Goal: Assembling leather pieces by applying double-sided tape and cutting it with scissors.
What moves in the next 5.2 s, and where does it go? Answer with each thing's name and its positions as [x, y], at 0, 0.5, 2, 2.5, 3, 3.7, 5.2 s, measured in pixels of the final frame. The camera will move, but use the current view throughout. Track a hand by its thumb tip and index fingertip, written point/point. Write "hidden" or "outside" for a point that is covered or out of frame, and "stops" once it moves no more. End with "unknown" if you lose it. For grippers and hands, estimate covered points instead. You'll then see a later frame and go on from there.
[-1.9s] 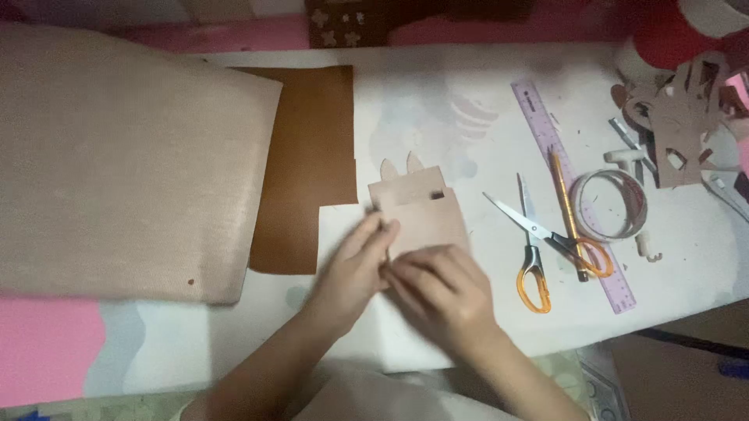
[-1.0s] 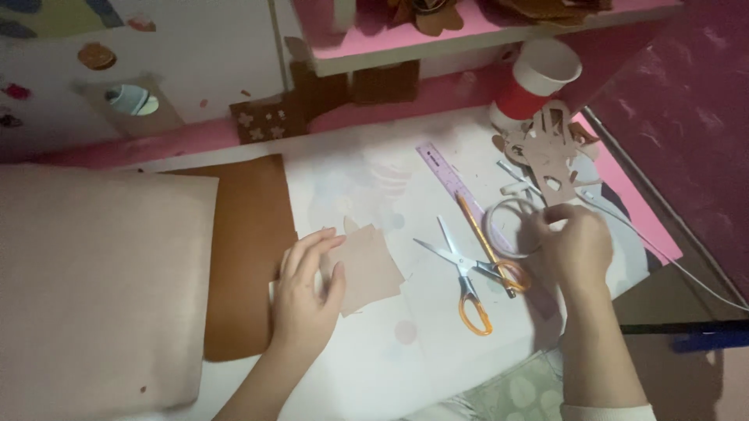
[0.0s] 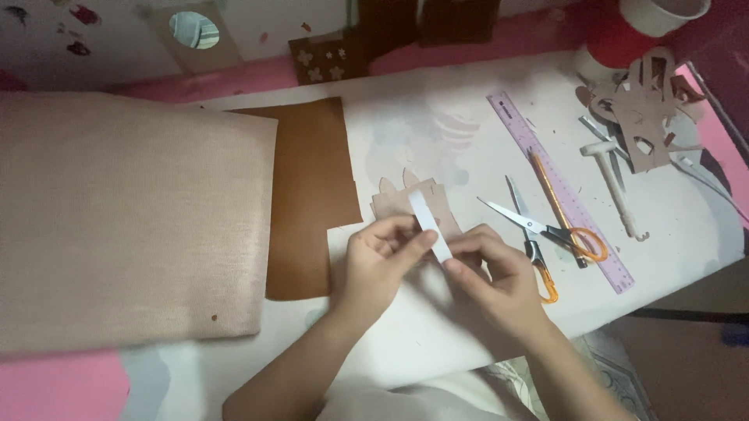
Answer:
white double-sided tape roll: [428, 227] [424, 228] [472, 257] [493, 281] [487, 260] [435, 222] [467, 203]
left hand: [435, 237]/[428, 230] [408, 214]/[417, 215] [460, 278]/[457, 291] [454, 285]/[448, 305] [446, 259]/[457, 280] [393, 224]/[412, 227] [458, 251]/[459, 238]
right hand: [442, 267]/[439, 255] [441, 274]/[439, 253] [471, 246]/[465, 214] [489, 267]/[513, 271] [528, 253]/[491, 247] [477, 282]/[481, 233] [474, 248]/[496, 197]

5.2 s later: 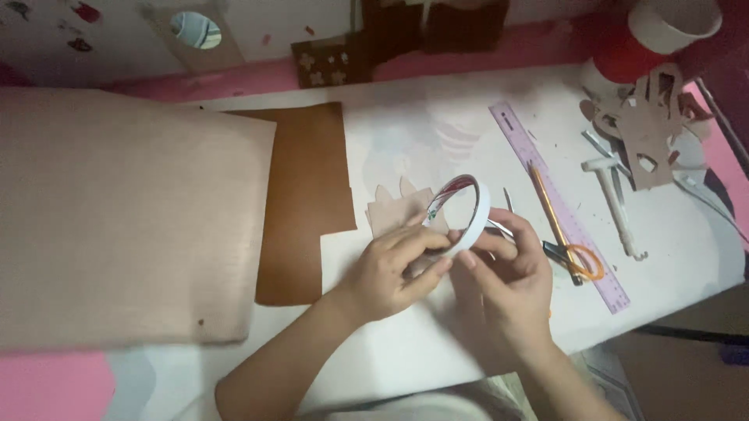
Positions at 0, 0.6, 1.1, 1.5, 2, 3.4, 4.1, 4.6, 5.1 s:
white double-sided tape roll: [455, 216] [450, 234] [428, 227] [436, 228] [434, 252] [464, 228] [453, 248] [463, 242] [461, 230]
left hand: [445, 265]/[447, 252] [444, 266]/[448, 247] [419, 228]/[421, 214] [396, 209]/[422, 199] [400, 220]/[424, 212] [425, 246]/[432, 216] [441, 267]/[442, 242] [437, 274]/[456, 271] [438, 275]/[459, 242]
right hand: [462, 262]/[488, 210] [458, 263]/[463, 234] [436, 271]/[437, 248] [446, 268]/[475, 223] [444, 287]/[473, 248] [467, 255]/[466, 226] [486, 239]/[492, 229] [474, 227]/[481, 225] [457, 242]/[457, 247]

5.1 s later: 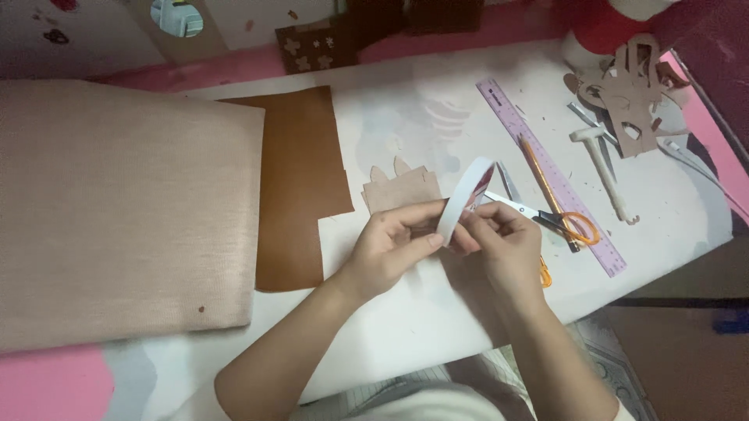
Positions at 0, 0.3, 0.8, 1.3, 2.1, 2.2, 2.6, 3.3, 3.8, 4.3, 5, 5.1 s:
white double-sided tape roll: [467, 200] [463, 201] [476, 212] [480, 212] [476, 226] [475, 226] [472, 226] [460, 246] [453, 233] [453, 235] [444, 213] [448, 212]
left hand: [450, 241]/[467, 210] [446, 234]/[460, 206] [452, 240]/[469, 219] [455, 235]/[470, 228] [453, 239]/[465, 242] [451, 237]/[460, 240] [452, 241]/[452, 245] [469, 283]/[482, 268] [467, 271]/[479, 247] [471, 267]/[481, 247] [467, 252]/[476, 234] [470, 250]/[484, 237]
right hand: [463, 214]/[463, 219] [452, 220]/[464, 223] [508, 183]/[504, 174] [488, 195]/[504, 178] [510, 204]/[487, 190] [506, 204]/[487, 187] [488, 213]/[480, 184] [499, 285]/[503, 262] [503, 255]/[502, 234] [496, 261]/[498, 244] [523, 237]/[494, 256] [517, 238]/[489, 263]

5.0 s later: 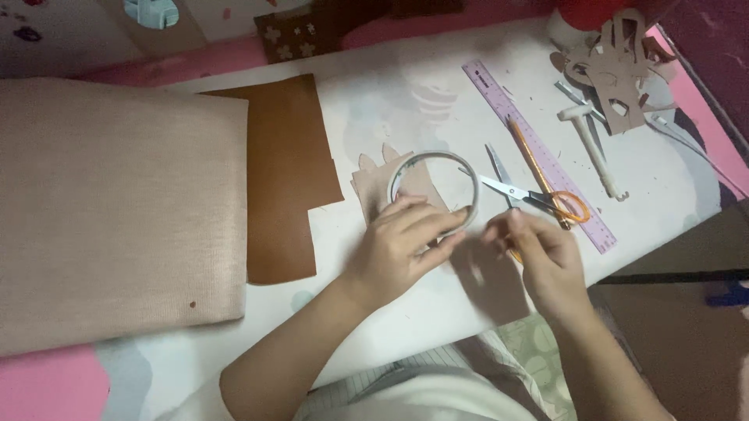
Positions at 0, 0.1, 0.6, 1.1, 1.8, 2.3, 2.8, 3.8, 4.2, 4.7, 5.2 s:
white double-sided tape roll: [433, 194] [437, 193] [491, 210] [422, 228] [349, 236] [362, 239] [341, 242] [384, 254] [391, 254] [384, 251] [289, 160]
orange-handled scissors: [521, 196] [521, 196] [521, 196] [521, 196] [521, 196] [521, 196] [521, 196] [457, 293] [451, 294] [462, 266] [482, 256]
left hand: [457, 233]/[466, 214] [460, 231]/[474, 217] [467, 256]/[470, 224] [415, 202]/[418, 212] [372, 245]/[366, 228] [393, 257]/[391, 243] [353, 259]/[352, 244] [402, 276]/[394, 256] [413, 279]/[403, 256] [404, 272]/[378, 234] [330, 162]/[336, 157]
right hand: [514, 216]/[485, 237] [508, 217]/[481, 244] [538, 201]/[523, 195] [502, 214]/[490, 219] [447, 218]/[459, 225] [471, 223]/[477, 227] [536, 243]/[578, 212] [457, 351]/[476, 337] [450, 351]/[480, 349] [464, 310]/[466, 314] [480, 296]/[510, 282]

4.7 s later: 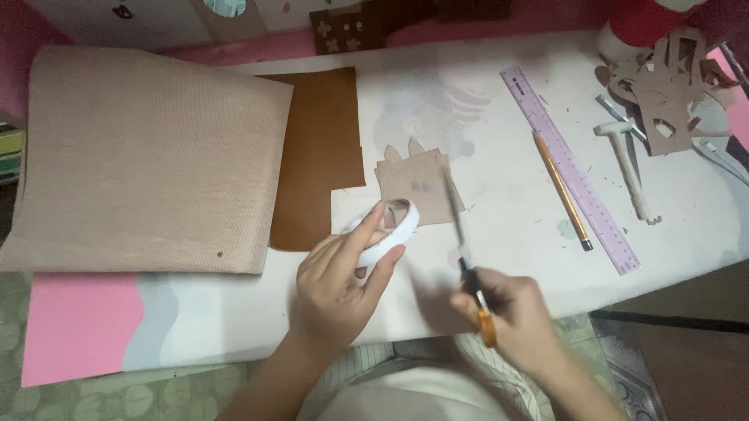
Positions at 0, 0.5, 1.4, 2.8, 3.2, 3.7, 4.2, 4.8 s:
white double-sided tape roll: [384, 232] [313, 140] [306, 164] stops
orange-handled scissors: [466, 267] [487, 260] [466, 296] [524, 228] [457, 266] [462, 261] stops
white strip of tape: hidden [463, 212] [440, 159] [432, 149] [428, 160] stops
left hand: [396, 249]/[375, 207] [346, 144]/[353, 139] [434, 169]/[434, 177] [432, 183]/[433, 177] [424, 187]/[427, 183] stops
right hand: [454, 301]/[458, 309] [473, 291]/[507, 284] [490, 320]/[495, 294] [466, 252]/[480, 252] [425, 295]/[440, 303] [431, 286]/[445, 299] [432, 282]/[448, 301] [435, 281]/[446, 298]

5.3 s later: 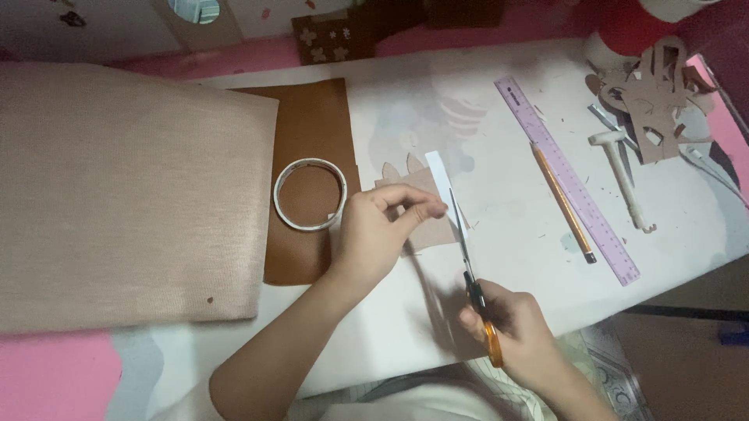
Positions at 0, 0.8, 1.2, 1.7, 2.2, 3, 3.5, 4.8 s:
orange-handled scissors: [470, 278] [465, 278] [464, 279] [464, 279] [477, 278] [480, 292] [476, 280] [488, 298]
white strip of tape: [442, 193] [437, 195] [436, 196] [438, 196] [434, 184] [439, 187] [443, 191] [426, 184]
left hand: [439, 209]/[441, 207] [427, 194]/[429, 190] [426, 193]/[428, 190] [427, 192]/[431, 191] [428, 189]/[432, 186] [432, 196]/[434, 187] [437, 201]/[437, 192] [422, 188]/[404, 142]
right hand: [456, 312]/[467, 325] [454, 316]/[472, 333] [452, 316]/[469, 334] [455, 316]/[461, 334] [481, 299]/[485, 336] [483, 321]/[484, 350] [474, 309]/[476, 336] [497, 342]/[480, 346]

